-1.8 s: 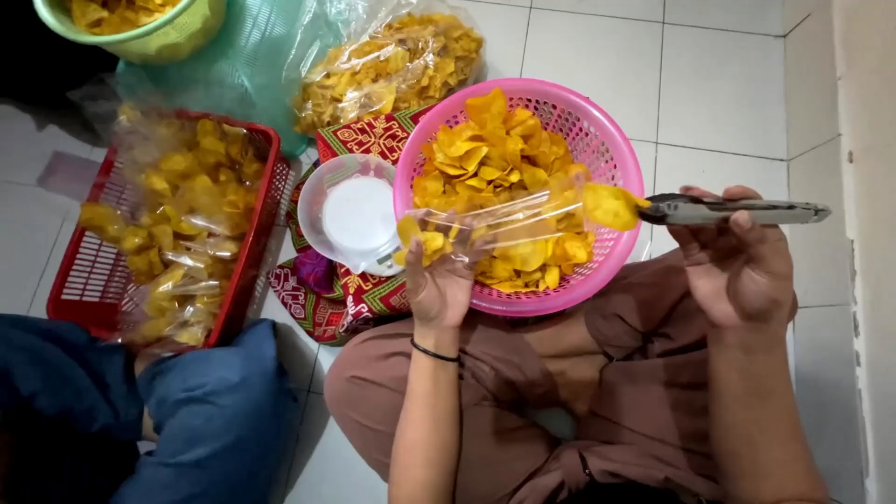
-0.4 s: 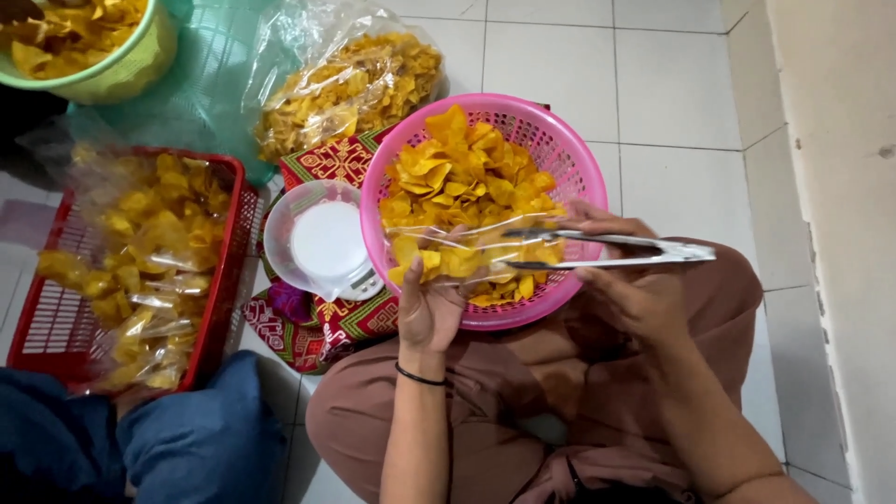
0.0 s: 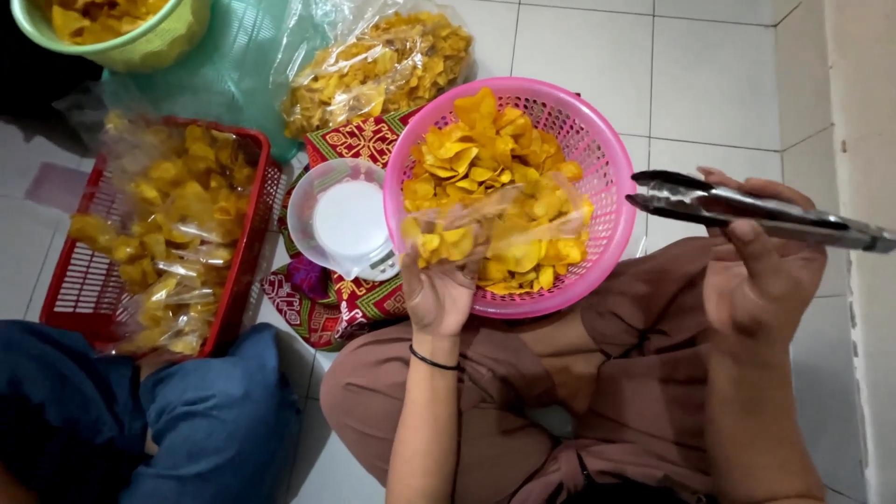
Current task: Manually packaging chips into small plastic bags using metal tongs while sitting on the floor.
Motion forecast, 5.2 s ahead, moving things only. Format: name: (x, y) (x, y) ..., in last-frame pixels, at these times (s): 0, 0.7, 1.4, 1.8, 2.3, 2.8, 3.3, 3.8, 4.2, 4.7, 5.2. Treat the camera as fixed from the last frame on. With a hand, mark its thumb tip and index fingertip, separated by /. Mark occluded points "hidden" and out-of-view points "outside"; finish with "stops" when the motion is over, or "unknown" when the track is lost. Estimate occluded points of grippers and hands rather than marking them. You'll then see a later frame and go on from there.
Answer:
metal tongs: (756, 213) (568, 274) (593, 232) (580, 245) (589, 243) (639, 219) (633, 220) (653, 219) (757, 225) (637, 202) (679, 202)
small clear plastic bag of chips: (490, 227) (449, 213) (450, 215) (449, 217) (454, 217) (451, 217) (453, 219) (455, 219) (481, 222) stops
left hand: (414, 249)/(427, 220) (372, 250)/(389, 221) (374, 250)/(387, 221) (375, 249)/(388, 221) (378, 249)/(393, 220) (377, 249)/(391, 218) (377, 251)/(392, 220) (382, 248)/(397, 218) (411, 244)/(417, 216) stops
right hand: (729, 230)/(758, 187) (532, 293)/(543, 237) (569, 258)/(588, 215) (548, 271)/(566, 227) (550, 260)/(564, 237) (595, 232)/(627, 201) (586, 240)/(615, 196) (609, 237)/(631, 203) (699, 231)/(735, 203) (605, 210)/(627, 177) (644, 205)/(659, 188)

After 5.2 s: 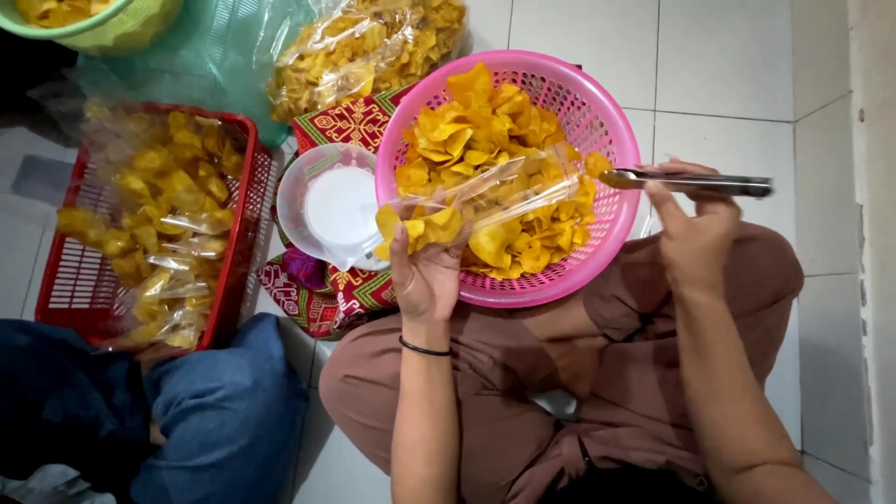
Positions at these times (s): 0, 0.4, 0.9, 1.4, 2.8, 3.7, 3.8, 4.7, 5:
metal tongs: (686, 183) (755, 199) (634, 212) (621, 218) (665, 209) (604, 248) (562, 263) (584, 230) (582, 231)
small clear plastic bag of chips: (476, 207) (484, 211) (481, 225) (481, 217) (445, 198) (470, 200) stops
small yellow chip: (598, 165) (619, 173) hidden hidden hidden hidden hidden hidden hidden
left hand: (401, 232)/(409, 201) (410, 235)/(416, 199) (435, 238)/(439, 188) (423, 229)/(434, 193) (380, 241)/(400, 198) (399, 230)/(406, 205) (402, 230)/(408, 206) stops
right hand: (649, 187)/(665, 169) (721, 210)/(744, 179) (580, 233)/(588, 199) (562, 237)/(576, 196) (631, 245)/(649, 187) (533, 276)/(558, 217) (515, 296)/(520, 243) (543, 255)/(557, 208) (544, 252)/(560, 209)

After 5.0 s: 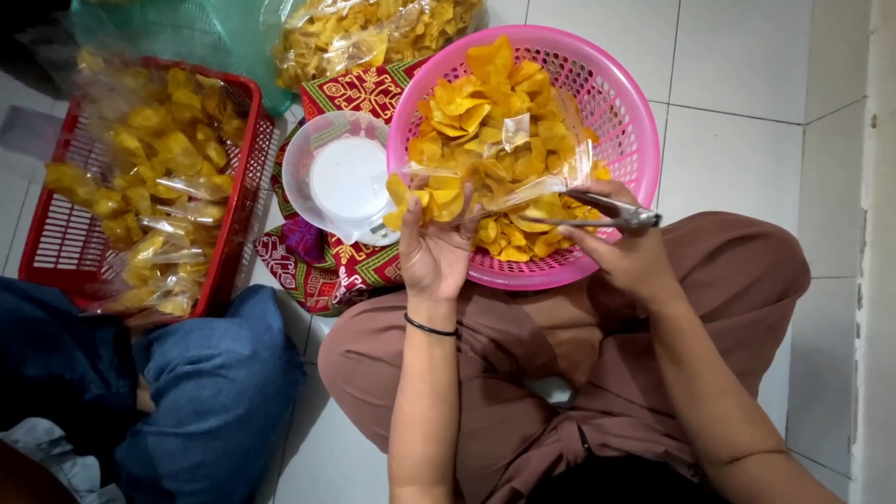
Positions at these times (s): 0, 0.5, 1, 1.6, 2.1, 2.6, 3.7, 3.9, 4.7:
metal tongs: (599, 214) (576, 227) (573, 236) (668, 199) (725, 181) (679, 182) (658, 174) (651, 148) (638, 196)
left hand: (413, 204)/(423, 179) (414, 204)/(424, 179) (414, 205)/(424, 180) (417, 204)/(424, 179) (432, 211)/(429, 180) (434, 207)/(452, 171) (411, 198)/(428, 171) stops
right hand: (558, 234)/(577, 190) (549, 239)/(549, 203) (543, 252)/(551, 211) (623, 212)/(645, 193) (680, 191)/(713, 161) (629, 204)/(661, 157) (610, 201)/(646, 157) (610, 183)/(638, 150) (585, 212)/(614, 185)

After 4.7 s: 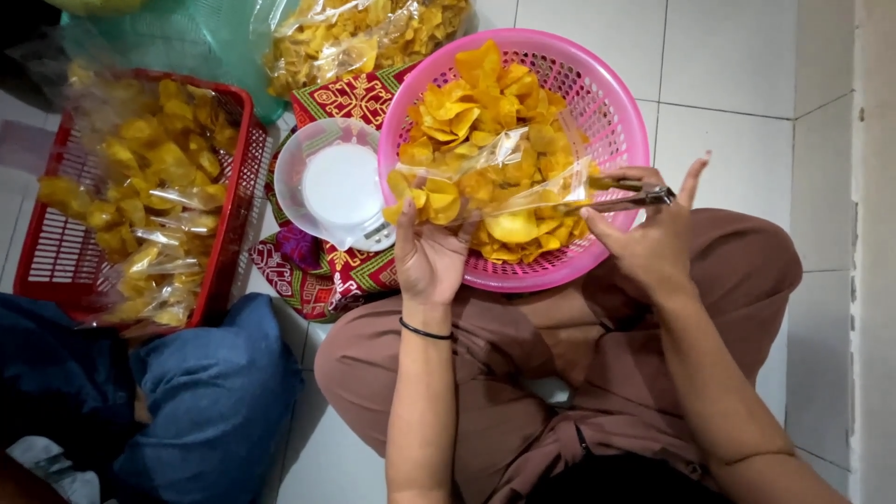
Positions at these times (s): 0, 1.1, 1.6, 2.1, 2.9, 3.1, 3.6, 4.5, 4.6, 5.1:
metal tongs: (627, 195) (626, 192) (563, 244) (580, 231) (648, 187) (657, 181) (673, 180) (733, 167) (771, 166) (721, 170)
pointed yellow chip: hidden hidden hidden hidden hidden hidden hidden (613, 185) (624, 169) (575, 175)
left hand: (406, 205)/(420, 174) (407, 203)/(420, 172) (406, 204)/(419, 173) (408, 201)/(420, 170) (407, 203)/(421, 172) (407, 206)/(420, 175) (406, 204)/(420, 174) (418, 204)/(427, 173) (419, 204)/(426, 174) (436, 209)/(438, 175)
right hand: (576, 212)/(604, 185) (572, 213)/(590, 177) (545, 267)/(539, 208) (550, 253)/(555, 210) (597, 210)/(614, 178) (625, 200)/(641, 176) (621, 194)/(654, 160) (682, 186)/(713, 155) (723, 177)/(758, 150) (670, 184)/(701, 154)

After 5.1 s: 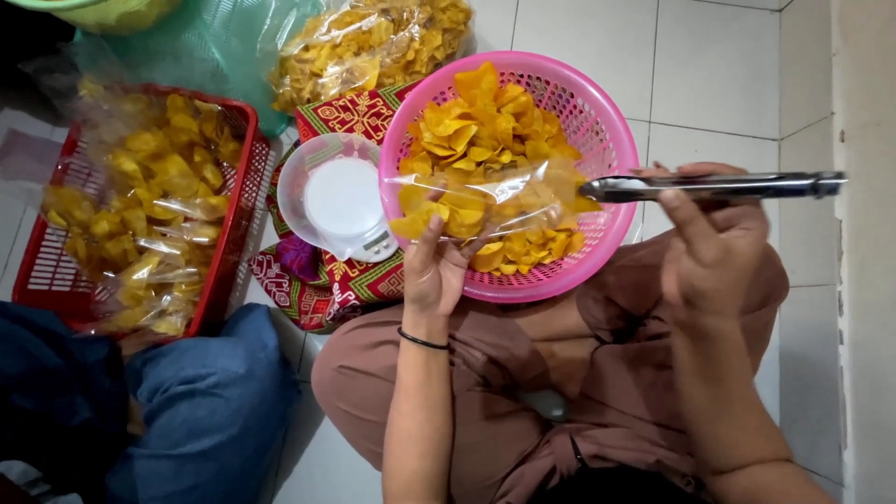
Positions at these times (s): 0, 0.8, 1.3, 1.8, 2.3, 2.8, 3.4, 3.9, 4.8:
metal tongs: (711, 186) (634, 193) (678, 216) (666, 179) (607, 215) (591, 223) (589, 228) (588, 233) (619, 230)
small clear plastic bag of chips: (483, 204) (481, 200) (493, 198) (471, 190) (493, 201) (494, 204) (501, 208) stops
left hand: (436, 221)/(438, 188) (428, 217)/(438, 185) (429, 214)/(454, 185) (417, 215)/(440, 201) (430, 217)/(443, 185) (434, 220)/(447, 185) (440, 220)/(448, 181) (437, 222)/(443, 180) (445, 225)/(453, 183)
right hand: (662, 199)/(692, 171) (569, 204)/(601, 168) (620, 235)/(654, 203) (619, 204)/(653, 155) (564, 229)/(586, 188) (556, 237)/(590, 182) (559, 239)/(599, 176) (560, 241)/(586, 188) (579, 235)/(585, 207)

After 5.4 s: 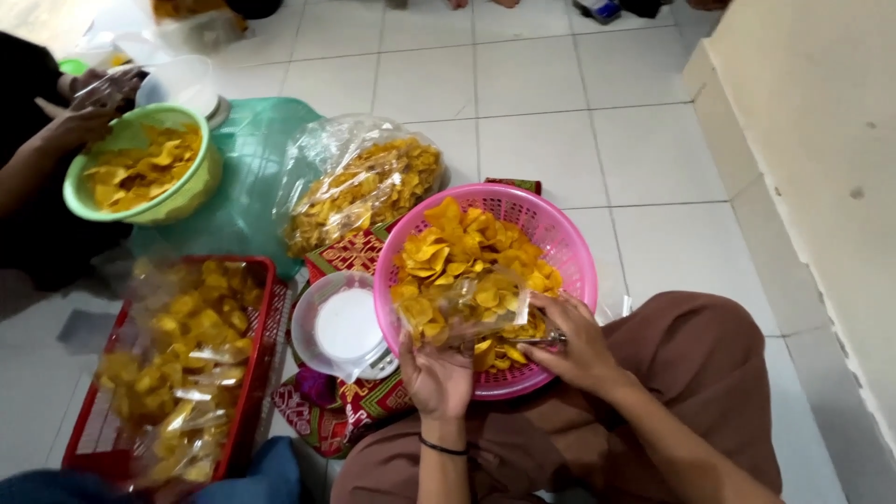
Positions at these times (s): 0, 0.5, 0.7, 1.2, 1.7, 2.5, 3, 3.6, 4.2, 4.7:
metal tongs: (539, 336) (543, 327) (551, 321) (543, 314) (574, 297) (657, 252) (673, 246) (630, 268) (681, 249) (662, 263)
small clear plastic bag of chips: (462, 305) (471, 307) (467, 307) (459, 307) (459, 307) (474, 297) (480, 300) (478, 298) (479, 299) (456, 306)
large folded yellow chip: hidden hidden hidden hidden hidden (566, 254) (573, 247) (526, 271) (581, 229) (570, 258)
left hand: (408, 334)/(413, 296) (406, 331)/(421, 298) (405, 331)/(419, 299) (402, 331)/(408, 294) (404, 334)/(412, 297) (417, 326)/(430, 297) (423, 326)/(434, 296) (425, 327)/(435, 296) (424, 329)/(441, 299) (406, 335)/(420, 305)
right hand: (526, 352)/(528, 298) (531, 345)/(539, 307) (533, 340)/(540, 302) (527, 334)/(529, 291) (548, 313)/(550, 295) (660, 259)/(647, 240) (677, 250)/(662, 227) (606, 271)/(613, 250) (674, 257)/(673, 233) (654, 266)/(651, 249)

